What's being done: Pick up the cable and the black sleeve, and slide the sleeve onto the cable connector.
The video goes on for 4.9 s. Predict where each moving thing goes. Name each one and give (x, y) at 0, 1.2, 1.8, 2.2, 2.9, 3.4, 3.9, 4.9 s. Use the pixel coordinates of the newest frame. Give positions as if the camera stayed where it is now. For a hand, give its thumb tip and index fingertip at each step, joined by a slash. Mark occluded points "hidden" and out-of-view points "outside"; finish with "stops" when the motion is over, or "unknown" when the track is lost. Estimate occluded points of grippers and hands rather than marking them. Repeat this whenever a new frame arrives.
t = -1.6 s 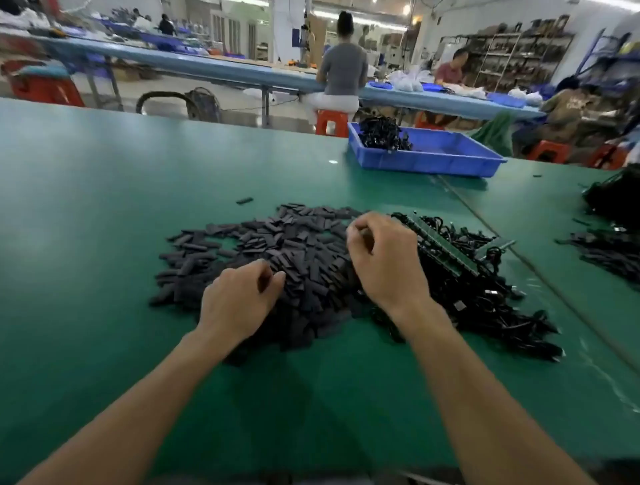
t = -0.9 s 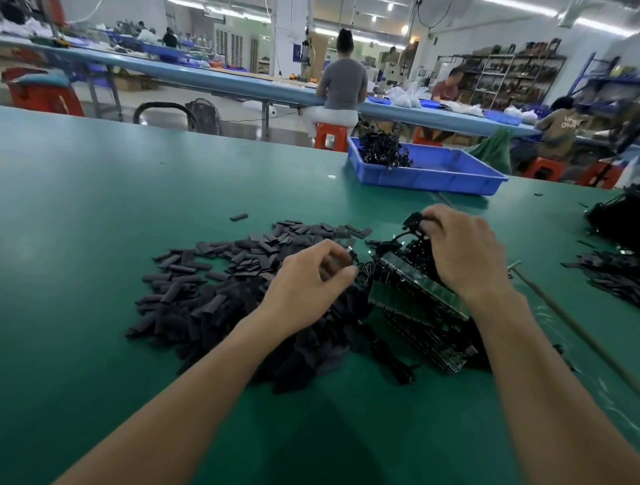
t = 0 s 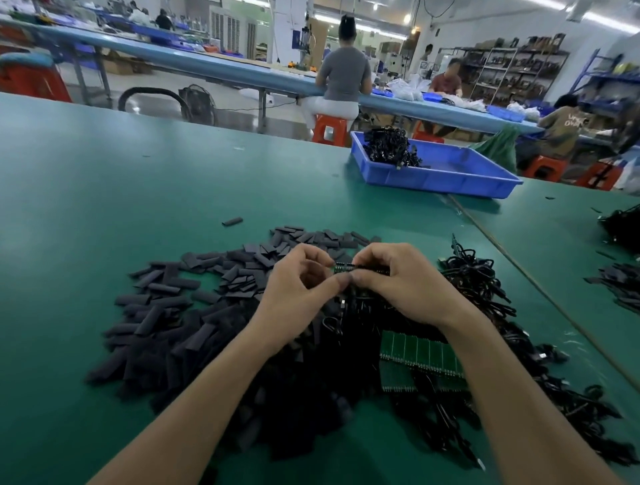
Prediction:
black USB cable with small circuit board: (340, 300) (190, 159) (268, 279) (264, 294) (266, 310) (270, 314) (270, 319) (271, 324)
black sleeve: hidden hidden hidden (295, 301) (301, 317) (302, 322) (302, 324) (298, 328)
green circuit board strip with cables: (365, 269) (421, 247) (433, 294) stops
left hand: (349, 276)/(333, 269) (190, 166)/(192, 172) (266, 273)/(265, 278) (260, 297)/(262, 290) (259, 309)/(263, 296) (262, 312)/(266, 301) (260, 311)/(269, 309) (267, 328)/(259, 329)
right hand: (346, 274)/(350, 275) (414, 232)/(419, 237) (300, 293)/(308, 288) (295, 300)/(294, 301) (291, 320)/(290, 300) (286, 324)/(286, 306) (285, 327)/(290, 303) (283, 333)/(288, 321)

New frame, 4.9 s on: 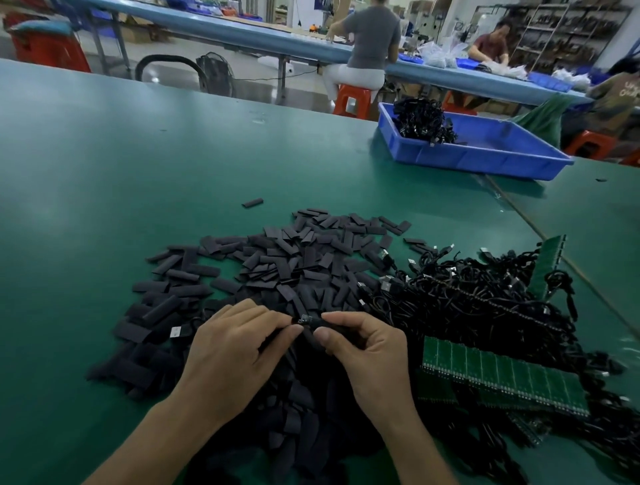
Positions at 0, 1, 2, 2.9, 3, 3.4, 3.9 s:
black USB cable with small circuit board: (300, 321) (302, 324) (307, 322) (301, 293) (311, 267) (258, 182) (198, 227)
black sleeve: (330, 328) (327, 326) (324, 307) (337, 262) (335, 252) (272, 156) (215, 159)
left hand: (296, 326)/(287, 325) (301, 334)/(299, 335) (309, 327)/(304, 334) (285, 249)/(276, 271) (316, 268)/(303, 277) (256, 191)/(262, 206) (212, 193)/(202, 163)
right hand: (313, 332)/(319, 320) (314, 336)/(316, 315) (314, 321)/(334, 287) (353, 249)/(351, 241) (358, 237)/(355, 233) (367, 256)/(361, 234) (416, 287)/(408, 260)

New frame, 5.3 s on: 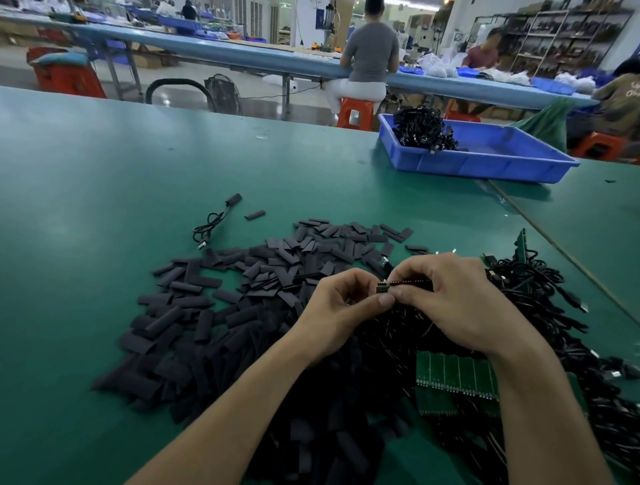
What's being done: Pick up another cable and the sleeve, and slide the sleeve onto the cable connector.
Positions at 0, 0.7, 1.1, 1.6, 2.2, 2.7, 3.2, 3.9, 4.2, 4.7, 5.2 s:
black USB cable with small circuit board: (381, 289) (366, 286) (264, 193) (310, 288) (305, 306) (305, 312) (307, 320) (302, 328) (304, 320) stops
black sleeve: hidden hidden hidden (325, 315) (343, 309) (340, 321) (341, 326) (331, 334) (336, 328) (334, 326) (333, 331)
green circuit board strip with cables: (410, 283) (424, 279) (459, 298) stops
left hand: (392, 299)/(380, 298) (361, 244)/(373, 254) (269, 188)/(288, 174) (305, 289)/(306, 289) (297, 307)/(298, 300) (297, 311)/(301, 305) (301, 314)/(306, 308) (306, 322)/(308, 315) (296, 309)/(299, 309) (296, 311)/(297, 323) (301, 317)/(300, 326)
right hand: (383, 285)/(389, 292) (395, 279)/(403, 282) (319, 314)/(318, 296) (318, 320)/(312, 306) (337, 310)/(331, 299) (323, 323)/(327, 307) (321, 326)/(321, 310) (309, 335)/(309, 320) (317, 328)/(315, 314) (316, 327)/(319, 309) (314, 331)/(313, 315)

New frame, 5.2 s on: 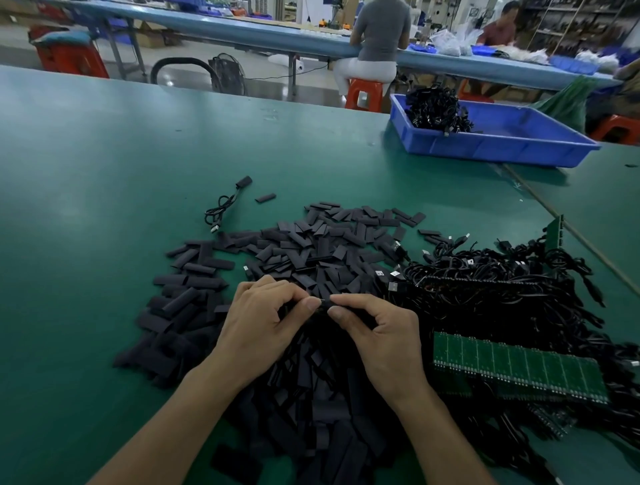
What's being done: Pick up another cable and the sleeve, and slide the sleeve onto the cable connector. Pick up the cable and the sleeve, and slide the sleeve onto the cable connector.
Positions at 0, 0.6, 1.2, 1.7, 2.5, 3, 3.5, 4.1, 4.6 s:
black USB cable with small circuit board: (321, 304) (321, 303) (320, 304) (313, 299) (295, 307) (288, 210) (224, 163) (213, 198) (213, 198)
black sleeve: (348, 312) (350, 310) (347, 310) (338, 298) (335, 301) (317, 186) (220, 145) (234, 199) (234, 199)
black USB cable with small circuit board: hidden hidden hidden hidden hidden hidden hidden (391, 277) (414, 267)
green circuit board strip with cables: (474, 280) (474, 280) (474, 280) (474, 280) (474, 280) (474, 280) (527, 276) (441, 261) (440, 264)
left hand: (317, 298)/(315, 307) (318, 300)/(318, 306) (315, 303)/(318, 311) (317, 301)/(316, 310) (322, 304)/(320, 303) (288, 219)/(272, 244) (237, 185)/(223, 165) (411, 286)/(416, 271) (419, 278)/(410, 271)
right hand: (330, 312)/(328, 296) (330, 307)/(330, 297) (328, 311)/(331, 296) (333, 303)/(350, 280) (338, 300)/(340, 285) (365, 266)/(374, 235) (413, 273)/(404, 261) (403, 269)/(418, 262) (418, 265)/(430, 266)

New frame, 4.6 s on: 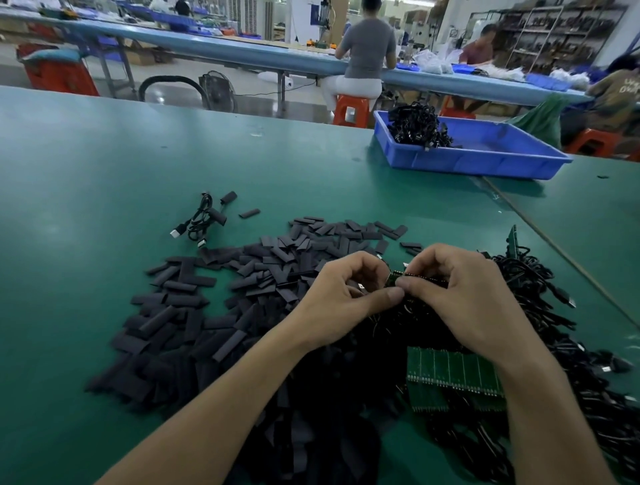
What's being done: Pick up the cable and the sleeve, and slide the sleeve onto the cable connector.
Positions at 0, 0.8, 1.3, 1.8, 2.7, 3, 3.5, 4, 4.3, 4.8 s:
black USB cable with small circuit board: (390, 282) (348, 262) (303, 259) (287, 305) (292, 309) (293, 311) (295, 314) (296, 316) (295, 318) (286, 323)
black sleeve: hidden hidden hidden (302, 323) (324, 318) (325, 321) (325, 323) (326, 325) (326, 326) (319, 330)
green circuit board strip with cables: (415, 278) (428, 275) (450, 292) stops
left hand: (395, 292)/(387, 285) (347, 221)/(353, 228) (297, 263)/(308, 247) (283, 306)/(289, 301) (284, 315)/(288, 297) (284, 314)/(294, 299) (287, 317)/(292, 305) (288, 318)/(293, 309) (287, 319)/(294, 307) (290, 326)/(300, 305)
right hand: (394, 279)/(404, 281) (408, 273)/(418, 275) (327, 306)/(330, 281) (300, 333)/(300, 320) (312, 319)/(307, 301) (307, 323)/(307, 305) (305, 328)/(308, 306) (305, 328)/(305, 309) (304, 328)/(305, 309) (299, 335)/(298, 312)

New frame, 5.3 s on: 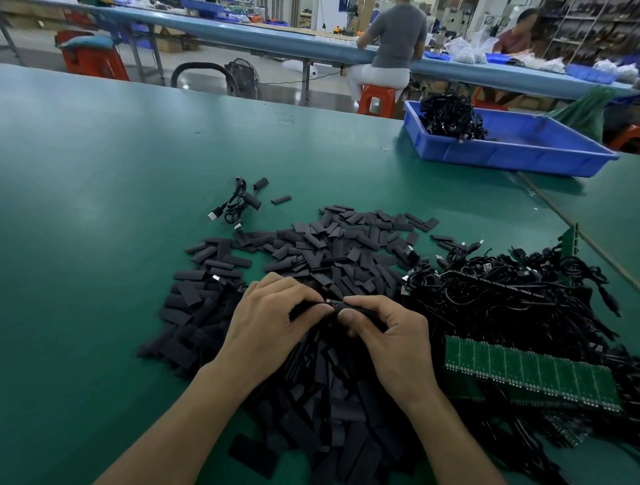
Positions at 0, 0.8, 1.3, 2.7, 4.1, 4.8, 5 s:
black USB cable with small circuit board: (328, 303) (334, 304) (328, 313) (315, 310) (334, 291) (251, 171) (232, 220)
black sleeve: (358, 312) (364, 312) (359, 314) (346, 299) (372, 289) (259, 155) hidden
left hand: (333, 307)/(323, 303) (329, 305)/(323, 307) (332, 312)/(328, 312) (332, 308)/(325, 312) (330, 304)/(318, 290) (255, 196)/(247, 175) (238, 191)/(224, 154)
right hand: (340, 313)/(344, 299) (347, 310)/(346, 300) (340, 314)/(341, 303) (353, 303)/(363, 283) (375, 295)/(389, 295) (373, 293)/(368, 294) (367, 294)/(363, 298)

